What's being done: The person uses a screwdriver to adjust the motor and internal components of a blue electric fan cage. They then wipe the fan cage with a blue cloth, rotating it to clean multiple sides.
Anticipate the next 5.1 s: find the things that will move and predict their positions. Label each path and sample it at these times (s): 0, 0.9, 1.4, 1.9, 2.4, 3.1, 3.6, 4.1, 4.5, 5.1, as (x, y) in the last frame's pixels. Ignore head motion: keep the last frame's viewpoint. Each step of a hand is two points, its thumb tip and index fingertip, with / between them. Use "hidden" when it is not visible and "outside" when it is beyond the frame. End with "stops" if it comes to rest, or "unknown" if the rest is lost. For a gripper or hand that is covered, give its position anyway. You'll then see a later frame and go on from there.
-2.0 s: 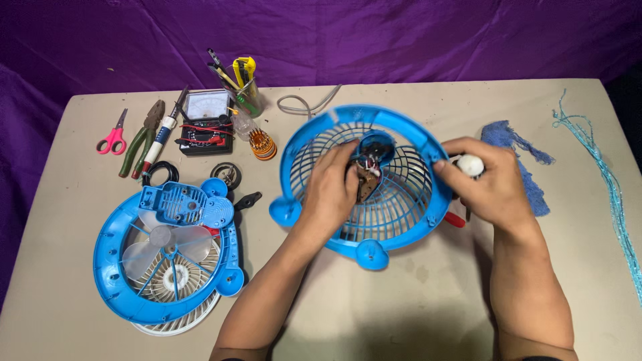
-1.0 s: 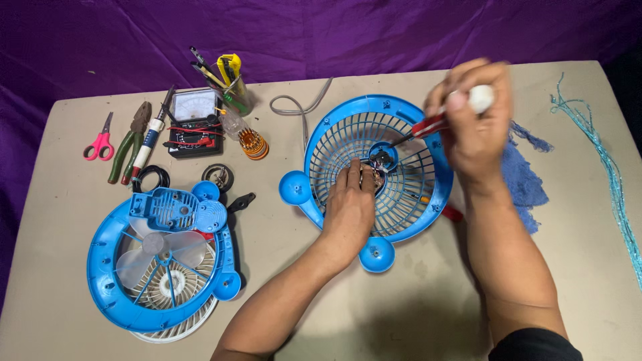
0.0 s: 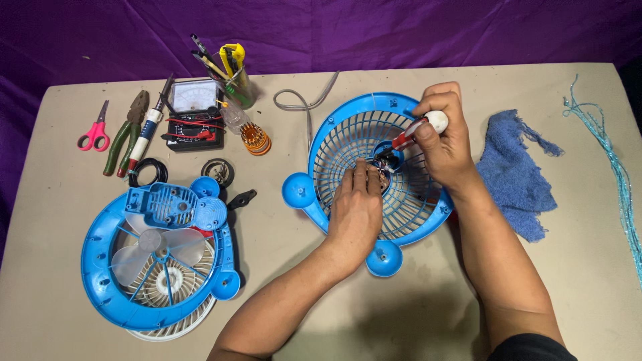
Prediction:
screwdriver with American flag handle: (410, 135) (398, 126) (398, 126) (409, 133) (386, 117) (448, 143) (457, 146) (454, 149) (457, 157) (458, 161)
right hand: (420, 125)/(418, 113) (417, 119)/(399, 96) (415, 112)/(401, 96) (434, 93)/(430, 108) (364, 115)/(367, 119) (388, 154)/(391, 149) (390, 164)/(387, 157) (386, 167)/(384, 155) stops

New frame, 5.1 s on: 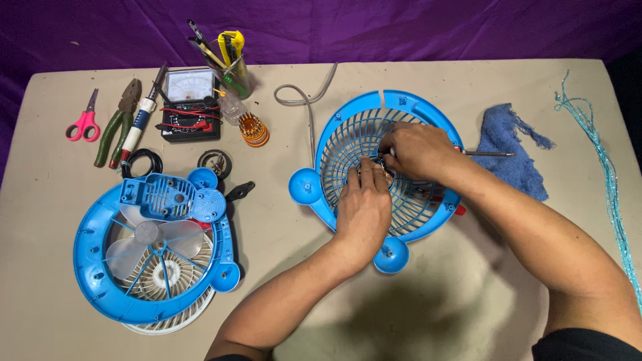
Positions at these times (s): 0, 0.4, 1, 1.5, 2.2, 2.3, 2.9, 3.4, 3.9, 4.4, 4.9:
screwdriver with American flag handle: (456, 151) (453, 153) (454, 154) (454, 154) (455, 148) (455, 147) (472, 140) (454, 144) (450, 112) (416, 124) (413, 126)
right hand: (388, 161)/(383, 151) (389, 165)/(387, 152) (391, 165)/(389, 151) (391, 162)/(391, 150) (390, 158)/(390, 149) (388, 158)/(389, 148) (396, 142)/(394, 136) (388, 150)/(388, 146) (475, 47)/(463, 79) (442, 73)/(429, 94) (432, 79)/(421, 97)

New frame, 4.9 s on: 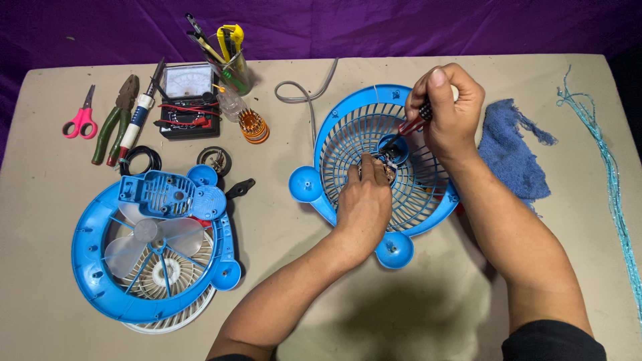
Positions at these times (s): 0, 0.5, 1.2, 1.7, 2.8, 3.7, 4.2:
blue fan cage with motor: (388, 163) (388, 163) (388, 162) (389, 162) (389, 162) (386, 167) (375, 172)
screwdriver with American flag handle: (414, 123) (393, 125) (397, 130) (395, 133) (399, 125) (504, 196) (497, 146)
left hand: (373, 192)/(373, 161) (375, 191)/(372, 162) (373, 189)/(371, 160) (373, 190)/(371, 160) (374, 190)/(370, 159) (374, 195)/(369, 164) (305, 113)/(299, 92)
right hand: (434, 75)/(423, 94) (384, 118)/(381, 108) (393, 133)/(395, 105) (388, 133)/(392, 105) (383, 122)/(409, 101) (434, 162)/(443, 143) (422, 138)/(418, 119)

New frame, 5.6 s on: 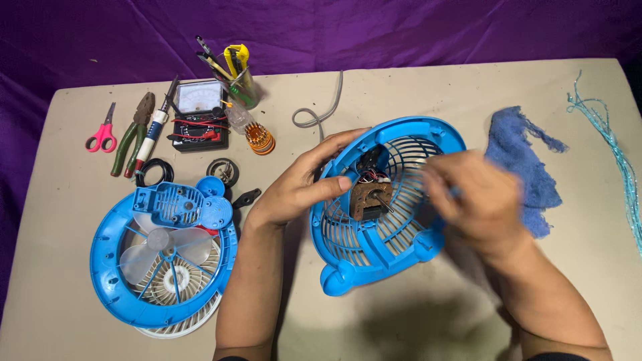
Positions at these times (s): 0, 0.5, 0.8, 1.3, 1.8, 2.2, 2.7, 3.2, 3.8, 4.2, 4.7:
blue fan cage with motor: (384, 197) (387, 196) (390, 198) (394, 201) (398, 201) (400, 204) (400, 203) (403, 206) stops
left hand: (348, 186)/(365, 137) (349, 193)/(370, 138) (349, 197)/(372, 141) (353, 202)/(377, 145) (360, 209)/(383, 147) (362, 209)/(389, 149) (365, 211)/(391, 150) (369, 215)/(392, 152) (366, 217)/(395, 155) (369, 219)/(398, 157) (366, 214)/(391, 156)
right hand: (434, 167)/(438, 164) (377, 173)/(377, 149) (380, 174)/(379, 151) (380, 178)/(381, 157) (380, 177)/(391, 167) (382, 184)/(390, 171) (383, 184)/(394, 168) (383, 185)/(393, 170) (379, 189)/(399, 180) (381, 188)/(399, 169) (381, 186)/(392, 168)

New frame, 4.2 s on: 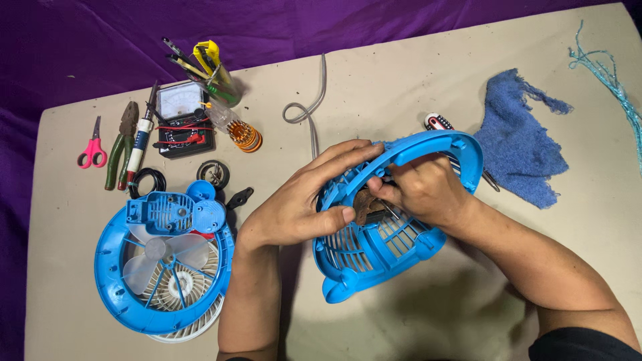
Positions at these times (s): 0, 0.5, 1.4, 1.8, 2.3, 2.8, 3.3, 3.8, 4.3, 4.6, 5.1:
blue fan cage with motor: (392, 207) (388, 203) (389, 205) (393, 205) (392, 204) (387, 199) (370, 187) (365, 191) (358, 187) stops
screwdriver with American flag handle: (448, 131) (448, 131) (448, 131) (448, 131) (448, 131) (448, 131) (458, 140) (555, 95) (378, 139) (368, 143) (367, 142)
left hand: (349, 222)/(376, 151) (346, 216)/(369, 150) (342, 218)/(371, 150) (347, 222)/(376, 153) (350, 221)/(373, 149) (340, 195)/(362, 141) (308, 157)/(325, 135) (302, 151)/(326, 144) (288, 139)/(315, 141) stops
right hand: (368, 182)/(384, 160) (368, 180)/(378, 159) (373, 180)/(382, 169) (380, 180)/(390, 166) (376, 178)/(384, 164) (383, 181)/(379, 153) (445, 148)/(461, 129) (555, 98)/(606, 51) (385, 136)/(401, 81) (376, 140)/(384, 89) (375, 138)/(383, 91)

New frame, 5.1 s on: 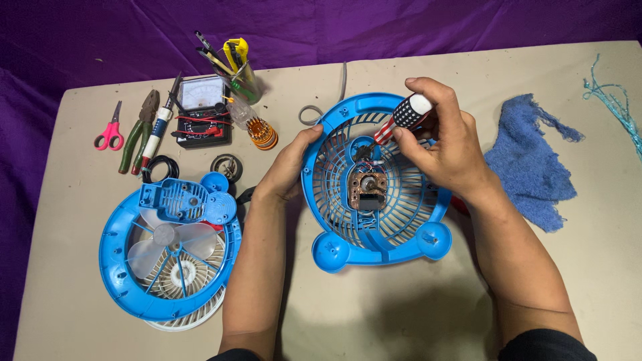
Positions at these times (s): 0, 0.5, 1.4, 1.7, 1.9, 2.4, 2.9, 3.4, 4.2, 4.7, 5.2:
screwdriver with American flag handle: (395, 124) (395, 135) (393, 143) (395, 141) (396, 143) (397, 141) (394, 149) (398, 147) (396, 149) (403, 157) (411, 142)
left hand: (315, 127)/(337, 135) (317, 126)/(337, 135) (319, 127)/(336, 136) (319, 127)/(336, 136) (323, 129)/(338, 137) (323, 129)/(339, 138) (324, 129)/(339, 137) (326, 131)/(340, 138) stops
right hand: (399, 129)/(412, 84) (394, 146)/(409, 111) (405, 153)/(403, 130) (403, 143)/(409, 125) (391, 140)/(408, 124) (401, 145)/(411, 122) (396, 155)/(402, 136) (397, 141)/(410, 131) (405, 161)/(411, 136) (406, 164)/(410, 136) (418, 141)/(433, 108)

